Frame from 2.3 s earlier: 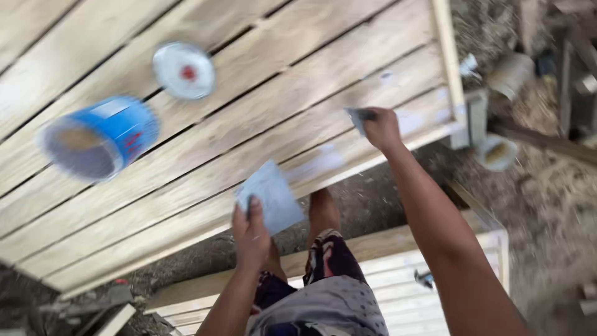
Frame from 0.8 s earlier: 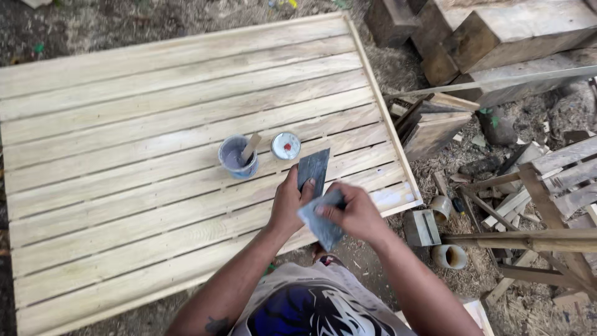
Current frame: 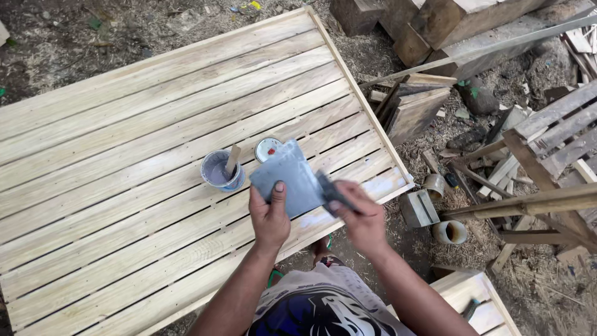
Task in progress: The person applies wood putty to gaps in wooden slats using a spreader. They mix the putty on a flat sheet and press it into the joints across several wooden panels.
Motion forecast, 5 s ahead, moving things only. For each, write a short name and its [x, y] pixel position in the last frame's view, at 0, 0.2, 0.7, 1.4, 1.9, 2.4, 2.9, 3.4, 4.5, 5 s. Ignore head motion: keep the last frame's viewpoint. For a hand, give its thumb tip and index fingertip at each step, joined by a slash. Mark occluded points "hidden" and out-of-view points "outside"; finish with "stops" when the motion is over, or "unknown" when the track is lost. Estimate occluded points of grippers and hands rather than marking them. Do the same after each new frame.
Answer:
large metal mixing sheet: [288, 180] [288, 175] [355, 178] [341, 149] [318, 178] [265, 127] [183, 162] [183, 161] [189, 164] [223, 170]
small metal putty spreader: [334, 194] [331, 208] [373, 209] [373, 173] [374, 170] [334, 177] [245, 190] [251, 201] [278, 194] [300, 196]
wooden stirring stick: [232, 161] [232, 161] [232, 161] [232, 161] [234, 168] [236, 175] [238, 183] [253, 185] [270, 183] [293, 167]
left hand: [279, 185]/[274, 171] [278, 181]/[271, 166] [351, 175]/[348, 166] [341, 151]/[334, 148] [317, 178]/[313, 177] [265, 139]/[259, 131] [172, 163]/[171, 157] [171, 163]/[173, 157] [176, 164]/[182, 159] [207, 161]/[219, 159]
right hand: [337, 205]/[332, 189] [335, 213]/[326, 203] [366, 192]/[364, 185] [374, 171]/[368, 172] [378, 177]/[372, 173] [333, 169]/[329, 168] [230, 173]/[240, 175] [240, 185]/[247, 187] [273, 180]/[269, 186] [303, 169]/[300, 172]

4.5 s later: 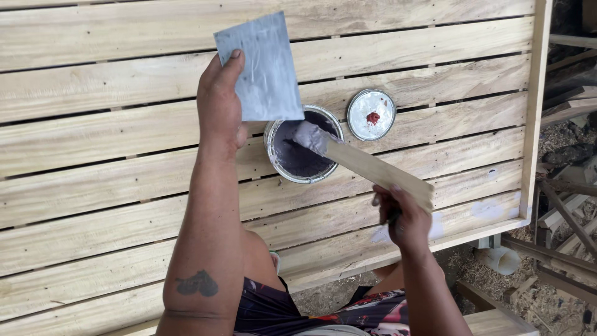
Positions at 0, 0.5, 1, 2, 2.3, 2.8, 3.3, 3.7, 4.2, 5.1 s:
large metal mixing sheet: [261, 68] [328, 125] [337, 133] [343, 124] [328, 116] [344, 126] [301, 73] [304, 56] [316, 47] [399, 77]
small metal putty spreader: [394, 217] [483, 295] [471, 280] [452, 255] [459, 274] [460, 239] [412, 247] [299, 223] [344, 101] hidden
blue can of putty: [304, 144] [304, 144] [304, 144] [304, 144] [304, 144] [304, 144] [304, 144] [313, 144] [355, 20] [355, 20]
wooden stirring stick: [364, 165] [468, 197] [419, 226] [437, 184] [444, 208] [439, 157] [401, 183] [397, 22] stops
left hand: [235, 53]/[247, 44] [312, 89]/[325, 89] [320, 98]/[339, 97] [320, 102]/[342, 104] [307, 96]/[329, 99] [320, 96]/[343, 86] [270, 57]/[290, 43] [267, 45]/[287, 33] [281, 35]/[309, 21] [367, 56]/[385, 45]
right hand: [397, 186]/[379, 188] [532, 251]/[506, 242] [438, 282]/[445, 257] [485, 233]/[488, 223] [498, 260]/[505, 238] [513, 186]/[497, 198] [453, 197]/[437, 203] [294, 184]/[297, 177] [382, 88]/[354, 81] [374, 128]/[386, 120]

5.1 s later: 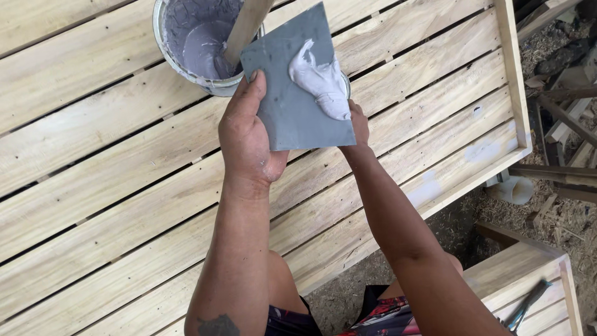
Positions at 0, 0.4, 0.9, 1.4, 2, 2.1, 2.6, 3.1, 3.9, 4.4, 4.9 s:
large metal mixing sheet: [298, 82] [299, 81] [306, 85] [359, 127] [372, 120] [371, 125] [377, 117] [386, 115] [389, 118] stops
small metal putty spreader: hidden hidden [366, 132] [407, 144] [413, 145] [426, 146] [403, 152] [418, 138] [439, 139] [445, 137] [426, 153]
left hand: [254, 76]/[273, 55] [256, 72]/[273, 53] [271, 75]/[287, 65] [338, 136]/[342, 149] [345, 144]/[356, 118] [344, 141]/[354, 115] [349, 139]/[365, 123] [350, 140]/[370, 114] [352, 144]/[371, 119] [360, 145]/[373, 115] [348, 144]/[369, 126]
right hand: [326, 121]/[334, 108] [323, 125]/[331, 109] [368, 128]/[368, 107] [405, 163]/[402, 145] [417, 156]/[420, 132] [420, 158]/[423, 133] [415, 159]/[413, 140] [416, 154]/[418, 132] [425, 160]/[427, 138] [428, 163]/[427, 135] [424, 171]/[420, 139]

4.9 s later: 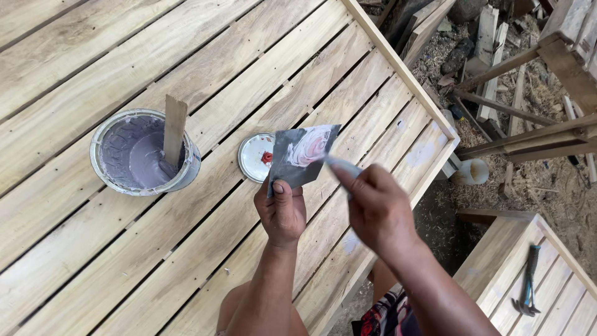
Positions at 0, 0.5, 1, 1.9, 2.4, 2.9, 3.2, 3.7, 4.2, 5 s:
large metal mixing sheet: [302, 156] [300, 163] [298, 159] [304, 151] [286, 157] [290, 164] [288, 164] [326, 192] [306, 178] [339, 196]
small metal putty spreader: [343, 171] [322, 184] [342, 153] [328, 158] [337, 161] [343, 170] [359, 182] [357, 198] [337, 224] [345, 204]
left hand: [278, 187]/[292, 164] [277, 187]/[289, 162] [273, 185]/[286, 161] [281, 178]/[289, 158] [259, 171]/[277, 171] [248, 168]/[268, 159] [245, 164]/[262, 147] [291, 170]/[302, 164] [272, 171]/[287, 171] [321, 197]/[342, 197]
right hand: [350, 185]/[332, 162] [333, 188]/[319, 171] [342, 181]/[331, 160] [331, 178]/[316, 160] [327, 178]/[315, 165] [347, 186]/[343, 168] [360, 191]/[351, 180] [340, 190]/[340, 159] [347, 231]/[340, 223] [339, 215]/[337, 200]

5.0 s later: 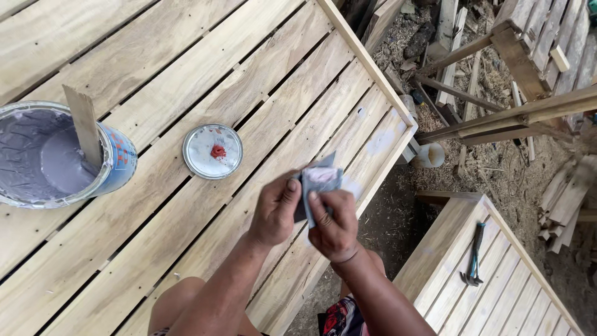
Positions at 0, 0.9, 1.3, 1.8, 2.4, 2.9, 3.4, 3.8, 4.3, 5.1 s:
large metal mixing sheet: [314, 184] [318, 208] [330, 198] [323, 184] [292, 157] [278, 156] [269, 157] [272, 155] [260, 150] [269, 151]
small metal putty spreader: [320, 191] [349, 222] [342, 166] [323, 218] [308, 259] [301, 256] [291, 248] [297, 232] [303, 215] [322, 232]
left hand: [294, 186]/[317, 184] [304, 191]/[315, 182] [318, 180]/[328, 172] [308, 169]/[315, 162] [277, 149]/[279, 139] [260, 151]/[262, 140] [250, 151]/[252, 137] [250, 151]/[254, 139] [235, 148]/[241, 137] [249, 147]/[253, 134]
right hand: [314, 203]/[312, 189] [340, 198]/[348, 173] [367, 165]/[342, 155] [328, 163]/[313, 160] [309, 233]/[308, 235] [300, 235]/[301, 239] [279, 228]/[272, 205] [271, 210]/[272, 193] [289, 190]/[292, 186] [314, 213]/[320, 210]

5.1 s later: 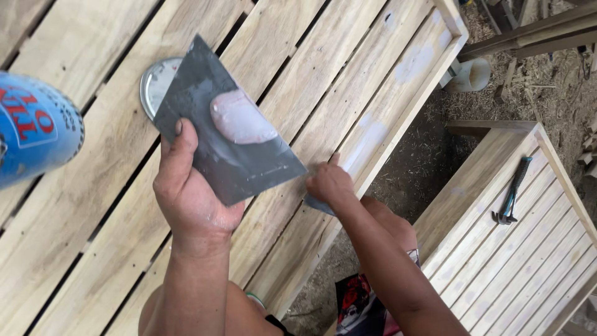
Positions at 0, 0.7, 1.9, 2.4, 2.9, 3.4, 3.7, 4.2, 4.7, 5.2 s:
large metal mixing sheet: [227, 126] [261, 119] [331, 91] [289, 66] [275, 83] [285, 83] [275, 78] [276, 89] [273, 86] [268, 85]
small metal putty spreader: [318, 203] [342, 180] [416, 108] [368, 88] [349, 84] [348, 99] [361, 96] [332, 110] [360, 113] [350, 119]
left hand: [182, 123]/[191, 87] [221, 103]/[238, 77] [320, 80]/[326, 84] [273, 65]/[282, 70] [255, 76]/[264, 72] [264, 75]/[276, 73] [253, 72]/[262, 65] [253, 82]/[263, 74] [249, 76]/[260, 68] [242, 77]/[256, 69]
right hand: [309, 180]/[316, 172] [368, 155]/[343, 155] [407, 128]/[402, 107] [355, 99]/[342, 97] [349, 108]/[334, 92] [349, 108]/[335, 98] [357, 115]/[347, 99] [337, 116]/[332, 105] [365, 107]/[365, 110] [356, 93]/[358, 100]

